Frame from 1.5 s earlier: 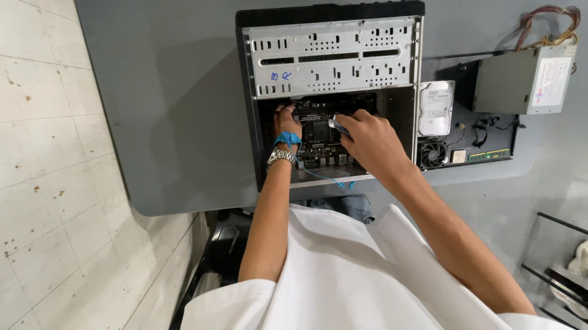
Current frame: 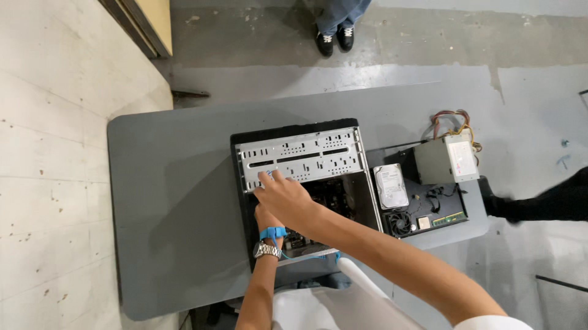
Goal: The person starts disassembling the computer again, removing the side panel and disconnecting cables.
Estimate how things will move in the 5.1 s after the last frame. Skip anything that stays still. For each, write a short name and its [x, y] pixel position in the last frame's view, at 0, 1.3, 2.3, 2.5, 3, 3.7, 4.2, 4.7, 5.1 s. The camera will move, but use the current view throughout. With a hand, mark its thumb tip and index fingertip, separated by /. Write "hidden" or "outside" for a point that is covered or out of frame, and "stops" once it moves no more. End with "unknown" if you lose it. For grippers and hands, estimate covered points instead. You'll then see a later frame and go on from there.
black-handled screwdriver: hidden hidden [277, 199] [278, 203] [273, 203] [294, 202] [278, 201] [269, 193] [268, 196]
left hand: [275, 200]/[274, 193] [288, 202]/[287, 192] [289, 198]/[280, 183] [290, 197]/[278, 177] [293, 201]/[274, 194] [301, 205]/[298, 189] [289, 199]/[280, 182] [277, 193]/[277, 178] [279, 194]/[278, 179]
right hand: [276, 199]/[266, 195] [282, 199]/[280, 192] [289, 197]/[287, 188] [291, 195]/[290, 194] [282, 197]/[288, 196] [317, 210]/[302, 195] [291, 198]/[286, 190] [275, 198]/[287, 190] [276, 192]/[285, 189]

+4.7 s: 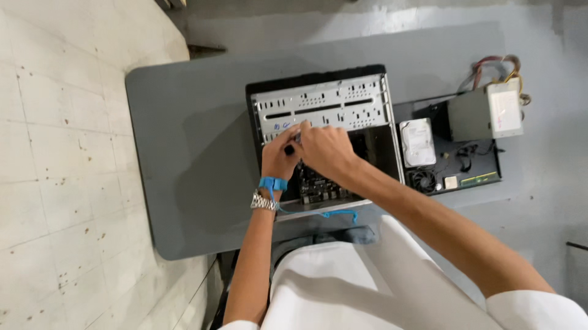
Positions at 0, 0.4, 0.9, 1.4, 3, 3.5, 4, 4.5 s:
black-handled screwdriver: [291, 147] [291, 150] [306, 152] hidden [397, 184] [402, 182] stops
gray power supply with colored cables: [485, 113] [485, 113] [485, 113] [485, 113] [485, 113] [485, 113] [498, 111] [578, 102]
left hand: [300, 149]/[300, 133] [302, 150]/[301, 134] [313, 156]/[308, 145] [268, 170]/[269, 160] [287, 258]/[290, 249] [268, 202]/[251, 194] [270, 203]/[253, 194] [276, 206]/[259, 195]
right hand: [297, 153]/[310, 145] [299, 147]/[308, 144] [313, 144]/[330, 155] [313, 151]/[319, 155] [392, 191]/[390, 180] [486, 133]/[523, 106] [497, 134]/[519, 102] outside

